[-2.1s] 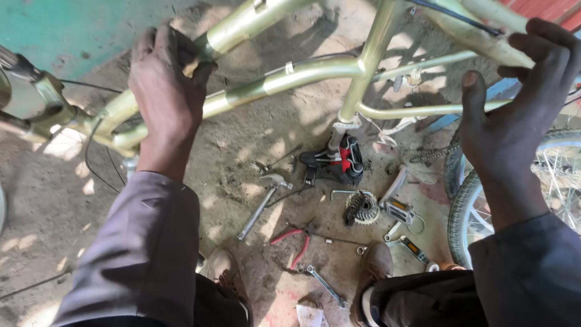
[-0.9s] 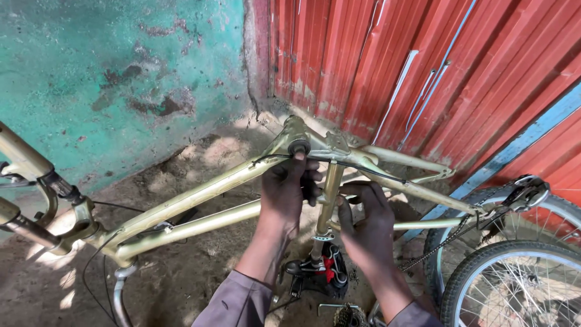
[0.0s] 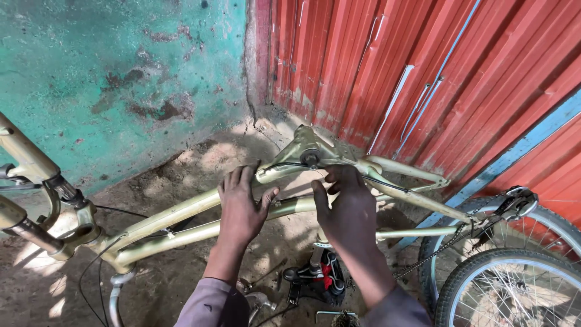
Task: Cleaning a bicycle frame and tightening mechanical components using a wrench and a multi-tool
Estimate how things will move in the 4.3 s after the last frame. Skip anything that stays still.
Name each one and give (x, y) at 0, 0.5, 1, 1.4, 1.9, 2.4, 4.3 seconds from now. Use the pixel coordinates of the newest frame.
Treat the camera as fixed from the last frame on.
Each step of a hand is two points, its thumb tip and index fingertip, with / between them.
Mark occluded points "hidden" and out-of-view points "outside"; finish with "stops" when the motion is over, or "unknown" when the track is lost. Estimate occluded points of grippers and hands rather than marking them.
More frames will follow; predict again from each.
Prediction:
gold bicycle frame: (268, 173) (268, 170) (270, 172) (270, 172) (268, 171) (267, 172) (228, 232)
left hand: (279, 192)/(259, 164) (281, 191)/(264, 164) (280, 192)/(264, 164) (278, 191)/(263, 164) (276, 190)/(261, 162) (273, 191)/(258, 162) (306, 257)/(300, 251)
right hand: (319, 184)/(330, 174) (317, 154)/(320, 186) (299, 169)/(326, 174) (305, 164)/(324, 194) (309, 163)/(329, 169) (305, 168)/(320, 165) (316, 247)/(321, 255)

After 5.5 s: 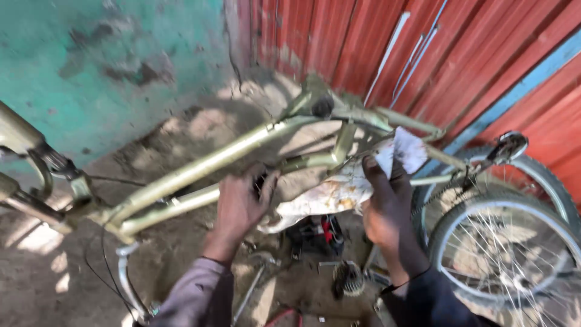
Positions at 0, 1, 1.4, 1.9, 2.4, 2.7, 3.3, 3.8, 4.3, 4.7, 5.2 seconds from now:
gold bicycle frame: (272, 132) (265, 141) (267, 137) (257, 150) (267, 140) (260, 138) (249, 148) (262, 141) (279, 130) (285, 138) (248, 148)
stained white rag: (350, 186) (330, 122) (324, 131) (316, 139) (330, 141) (318, 148) (310, 171) (338, 136) (321, 145) (308, 148) (328, 236)
left hand: (279, 179)/(268, 185) (270, 152)/(250, 138) (172, 162)/(159, 162) (134, 191)/(140, 193) (129, 199)/(133, 201) (134, 204)/(136, 208) (178, 186)/(183, 193) (246, 159)/(246, 160) (270, 135)/(268, 121) (292, 139)/(290, 122) (312, 136)/(309, 113)
right hand: (369, 166)/(369, 158) (318, 124)/(311, 126) (319, 130)/(323, 124) (303, 131)/(312, 124) (327, 123)/(331, 119) (321, 120)/(324, 119) (313, 131)/(325, 136) (337, 119)/(351, 118) (326, 127)/(330, 121) (310, 129)/(325, 134) (315, 219)/(344, 219)

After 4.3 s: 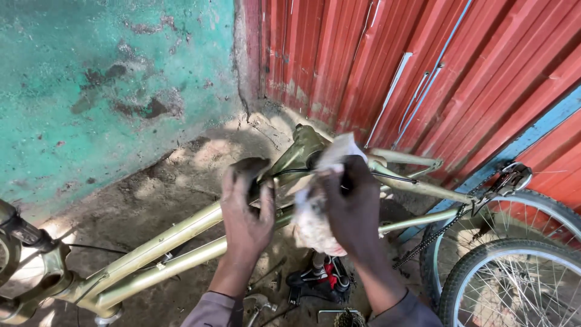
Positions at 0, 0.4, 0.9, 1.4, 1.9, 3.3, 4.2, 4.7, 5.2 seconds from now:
gold bicycle frame: (277, 175) (281, 189) (240, 200) (242, 203) (230, 209) (230, 212) (230, 207) (226, 202) (227, 198)
stained white rag: (322, 195) (310, 194) (333, 292) (329, 319) outside outside outside outside hidden
left hand: (268, 181)/(266, 166) (289, 189)/(287, 170) (312, 186)/(308, 160) (309, 179)/(300, 170) (289, 181)/(287, 174) (288, 163)/(285, 164) (295, 167)/(289, 150) (297, 171)/(293, 143) (303, 166)/(294, 140)
right hand: (329, 175)/(333, 168) (311, 174)/(328, 180) (316, 277)/(350, 278) (310, 196)/(325, 182) (312, 168)/(318, 196) (309, 177)/(318, 172) (308, 164)/(324, 186) (297, 305)/(308, 299) unknown

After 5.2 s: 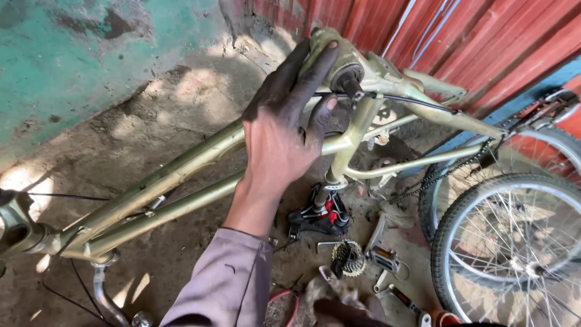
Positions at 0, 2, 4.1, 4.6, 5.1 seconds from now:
gold bicycle frame: (240, 134) (241, 145) (237, 150) (234, 149) (263, 130)
left hand: (335, 92)/(331, 53) (328, 103)/(318, 89) (306, 111)/(295, 114) (305, 110)/(298, 118) unknown

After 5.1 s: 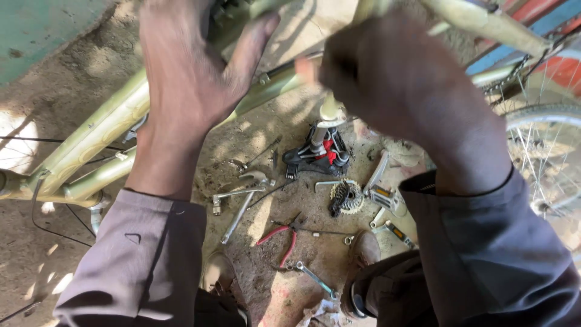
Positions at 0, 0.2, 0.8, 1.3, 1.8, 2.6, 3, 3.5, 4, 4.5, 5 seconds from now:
gold bicycle frame: (217, 33) (233, 23) (235, 17) outside outside outside outside outside outside (218, 7) (218, 17)
metal wrench with splined socket: (240, 193) (240, 193) (268, 166) (289, 147) outside (460, 25) (468, 24) outside outside outside outside
right hand: (309, 72)/(350, 96) (299, 162)/(314, 168) (239, 233)/(238, 226) (308, 173)/(307, 164) (451, 31)/(470, 3) (455, 68)/(464, 16) (452, 73)/(460, 24) (437, 51)/(455, 8) (436, 48)/(441, 13) (431, 41)/outside (425, 43)/(431, 20)

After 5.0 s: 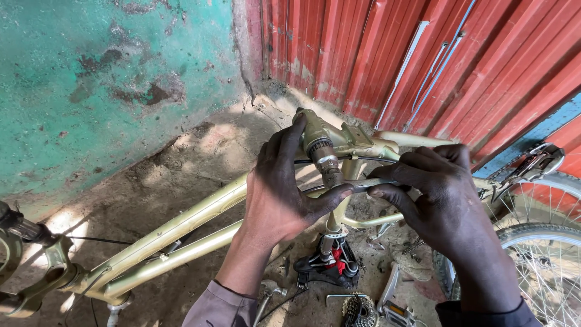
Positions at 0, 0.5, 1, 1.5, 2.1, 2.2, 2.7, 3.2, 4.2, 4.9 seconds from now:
metal wrench with splined socket: (370, 183) (370, 179) (368, 177) (376, 174) (377, 175) (378, 169) (381, 168) (396, 173) (381, 184) (382, 172)
right hand: (376, 197)/(379, 183) (368, 195)/(376, 178) (364, 191)/(374, 175) (365, 191)/(388, 168) (365, 188)/(406, 166) (372, 185)/(404, 165) (368, 185)/(400, 159) (571, 91)/(484, 139) (378, 202)/(404, 183) (370, 192)/(391, 168)

